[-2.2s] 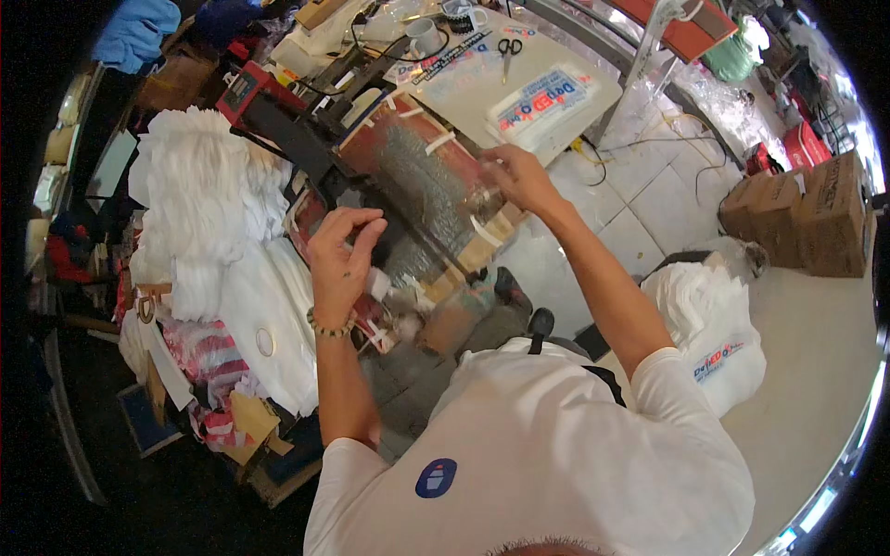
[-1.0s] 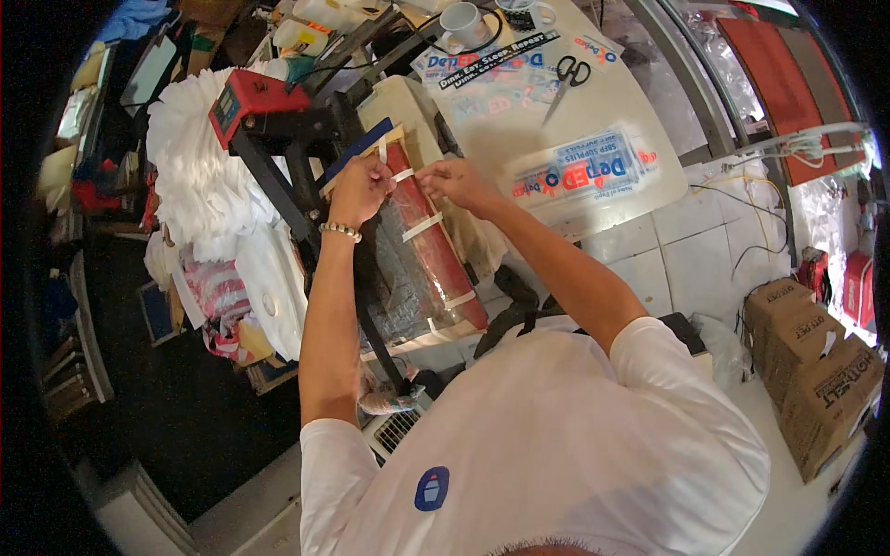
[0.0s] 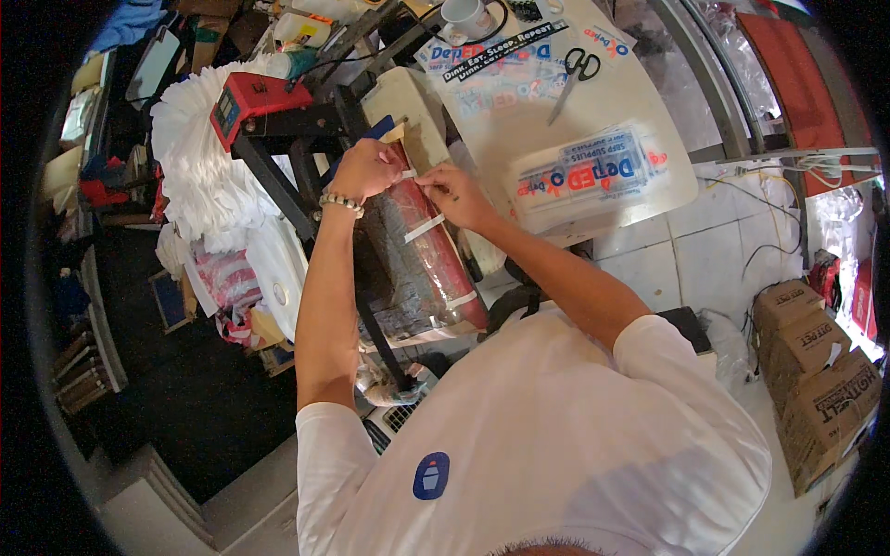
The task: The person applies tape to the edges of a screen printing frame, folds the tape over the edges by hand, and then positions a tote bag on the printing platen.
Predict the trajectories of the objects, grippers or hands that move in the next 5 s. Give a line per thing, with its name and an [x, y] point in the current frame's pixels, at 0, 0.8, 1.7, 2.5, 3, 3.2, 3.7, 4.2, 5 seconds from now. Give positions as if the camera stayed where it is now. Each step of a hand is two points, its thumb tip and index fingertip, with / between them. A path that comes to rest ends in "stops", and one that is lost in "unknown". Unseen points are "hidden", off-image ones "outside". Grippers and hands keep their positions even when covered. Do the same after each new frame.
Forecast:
short white tape strip: [424, 228] [424, 228] [424, 228] [429, 219] [396, 247] [388, 251] [422, 212] [443, 216] [432, 224]
left hand: [393, 166]/[391, 170] [394, 179]/[386, 182] [405, 201]/[402, 192] [416, 217]/[418, 215] [402, 216]/[397, 192] [401, 227]/[390, 194] [419, 211]/[417, 204] [438, 211]/[430, 204] [423, 217]/[415, 217]
right hand: [427, 184]/[418, 177] [408, 170]/[419, 169] [432, 170]/[438, 174] [447, 221]/[444, 210] [407, 214]/[404, 202] [400, 213]/[404, 211] [442, 187]/[446, 182] [449, 208]/[452, 202] [437, 214]/[444, 207]

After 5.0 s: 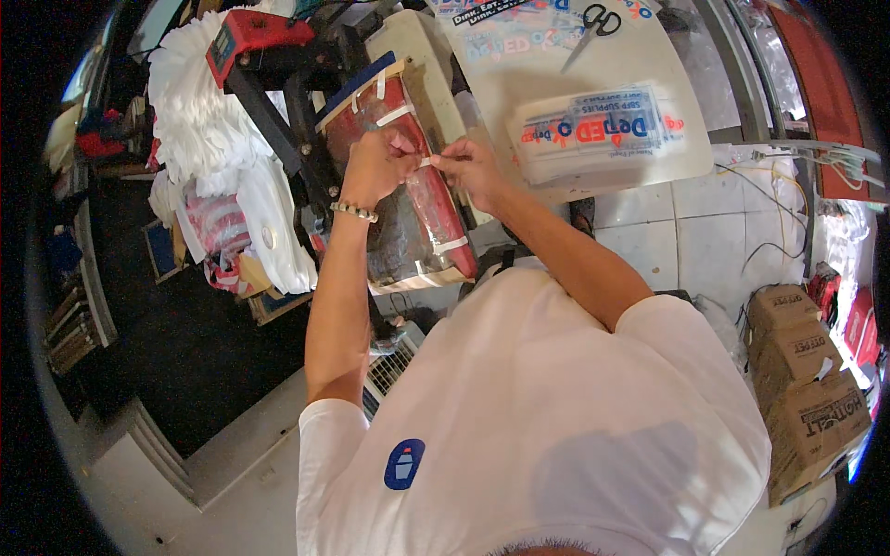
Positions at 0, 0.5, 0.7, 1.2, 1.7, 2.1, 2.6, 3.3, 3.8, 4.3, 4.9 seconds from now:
left hand: [417, 155]/[409, 155] [410, 161]/[402, 162] [410, 162]/[402, 162] [412, 164]/[402, 161] [414, 169]/[409, 163] [361, 160]/[351, 152] [379, 118]/[358, 108] [389, 151]/[374, 121] [380, 225]/[344, 177] [367, 260]/[339, 233] [455, 277]/[413, 254]
right hand: [434, 155]/[442, 149] [434, 160]/[439, 159] [432, 162]/[440, 160] [419, 163]/[438, 160] [419, 164]/[442, 161] [426, 173]/[442, 160] [421, 110]/[429, 108] [413, 136]/[413, 134] [714, 118]/[716, 124] [696, 96]/[711, 104] [719, 109]/[697, 118]

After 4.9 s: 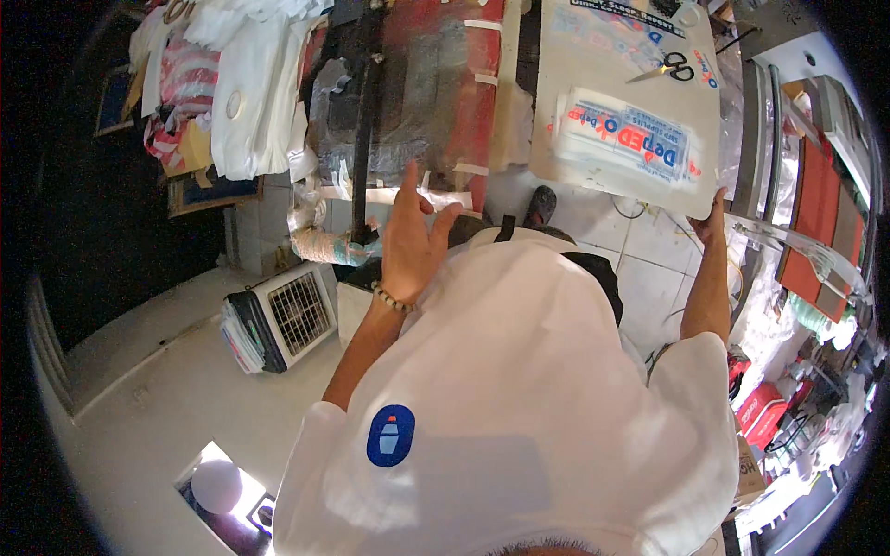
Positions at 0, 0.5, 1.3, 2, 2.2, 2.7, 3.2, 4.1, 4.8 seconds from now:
roll of white tape: [234, 106] [234, 106] [234, 106] [234, 106] [234, 106] [234, 106] [234, 106] [234, 106] [249, 90]
left hand: [457, 208]/[417, 167] [487, 199]/[474, 201] [380, 265]/[374, 265] [437, 230]/[436, 218] [458, 199]/[457, 184] [470, 172]/[461, 162] [474, 233]/[471, 219] [307, 210]/[308, 205] [256, 99]/[256, 95]
right hand: [720, 180]/[694, 178] [645, 242]/[646, 261] [501, 182]/[511, 168] [490, 203]/[506, 183] [483, 198]/[495, 186] [468, 226]/[472, 218] [691, 206]/[688, 206] [705, 225]/[712, 231] [617, 237]/[624, 243]

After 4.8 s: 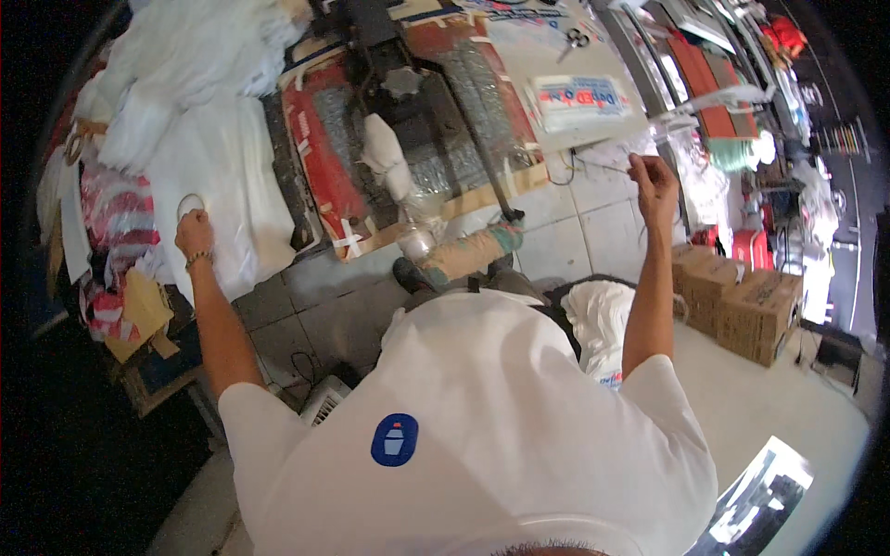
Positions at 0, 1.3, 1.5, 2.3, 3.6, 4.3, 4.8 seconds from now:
roll of white tape: [191, 207] [568, 265] [538, 175] [468, 100] [468, 100] [552, 116] [588, 168]
left hand: [203, 213]/[200, 211] [562, 302]/[562, 290] [540, 211]/[531, 195] [509, 227]/[495, 199] [502, 174]/[495, 170] [561, 130]/[552, 124] [596, 187]/[586, 177]
right hand: [633, 154]/[632, 160] [499, 157]/[487, 151] [498, 155]/[490, 150] [506, 162]/[498, 157] [643, 159]/[636, 154] [626, 147]/[623, 138] [612, 173]/[606, 161]

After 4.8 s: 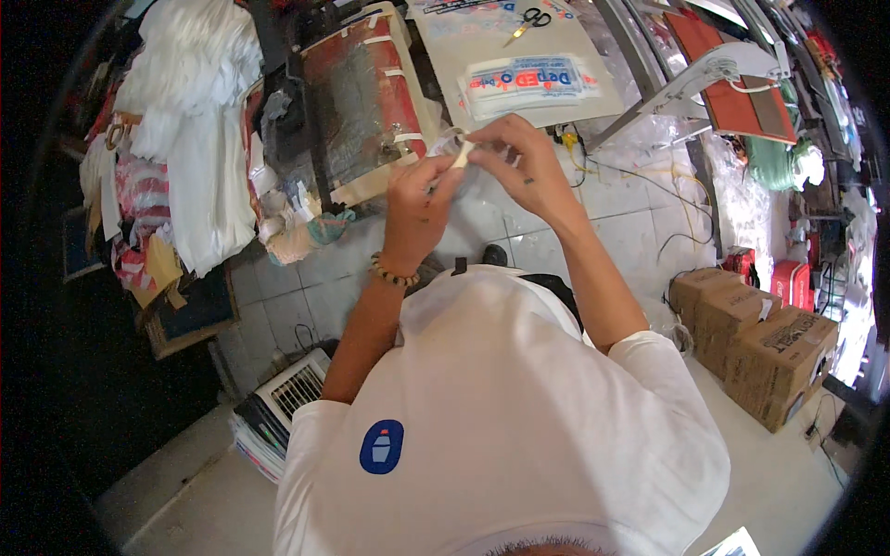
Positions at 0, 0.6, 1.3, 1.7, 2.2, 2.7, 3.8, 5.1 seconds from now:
roll of white tape: [456, 152] [447, 192] hidden hidden hidden hidden hidden hidden
long white tape strip: hidden [480, 189] [429, 154] [401, 177] [415, 163] [419, 159] stops
left hand: [460, 171]/[457, 162] [464, 206]/[467, 200] [413, 143]/[410, 132] [392, 164]/[392, 153] [409, 149]/[409, 137] [413, 140]/[413, 130] [409, 135]/[412, 122] [414, 121]/[416, 116]
right hand: [481, 153]/[476, 140] [501, 175]/[507, 171] [442, 161]/[444, 160] [415, 187]/[416, 185] [424, 170]/[428, 172] [424, 167]/[429, 171] [424, 164]/[431, 173] [414, 176]/[415, 152]

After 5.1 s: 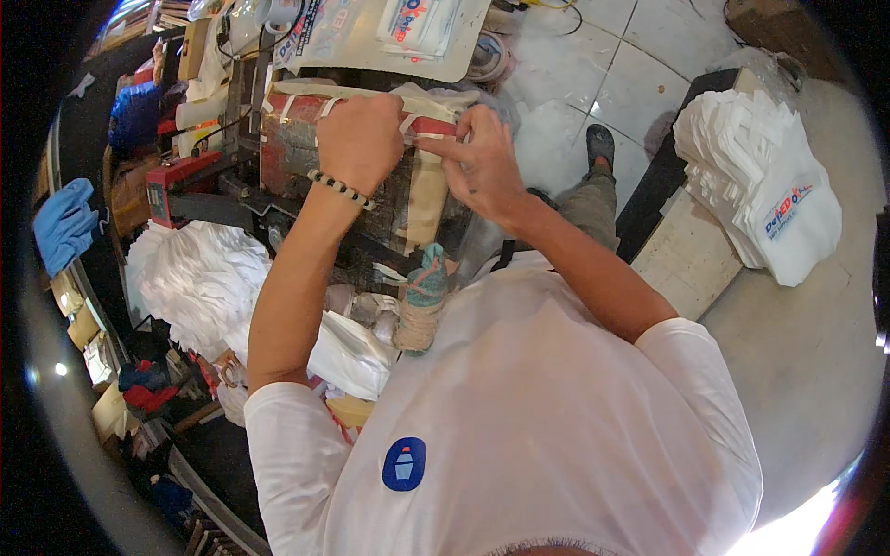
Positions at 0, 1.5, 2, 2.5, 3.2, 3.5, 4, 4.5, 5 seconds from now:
roll of white tape: hidden hidden hidden hidden [257, 169] [244, 260] [284, 302] [326, 318] [365, 358]
long white tape strip: [431, 138] [392, 138] [387, 138] [394, 138] [405, 138] stops
left hand: [389, 121]/[386, 116] [366, 123]/[360, 113] [372, 125]/[365, 117] [377, 132]/[377, 127] [232, 134]/[228, 121] [193, 255]/[189, 239] [248, 325]/[240, 298] [331, 324]/[290, 301] [376, 365]/[364, 346]
right hand: [451, 157]/[424, 140] [436, 161]/[408, 137] [434, 162]/[400, 136] [431, 159]/[400, 133] [435, 129]/[394, 112] [421, 141]/[399, 96] [330, 143]/[346, 145] [342, 333]/[321, 304] [396, 382]/[374, 367]

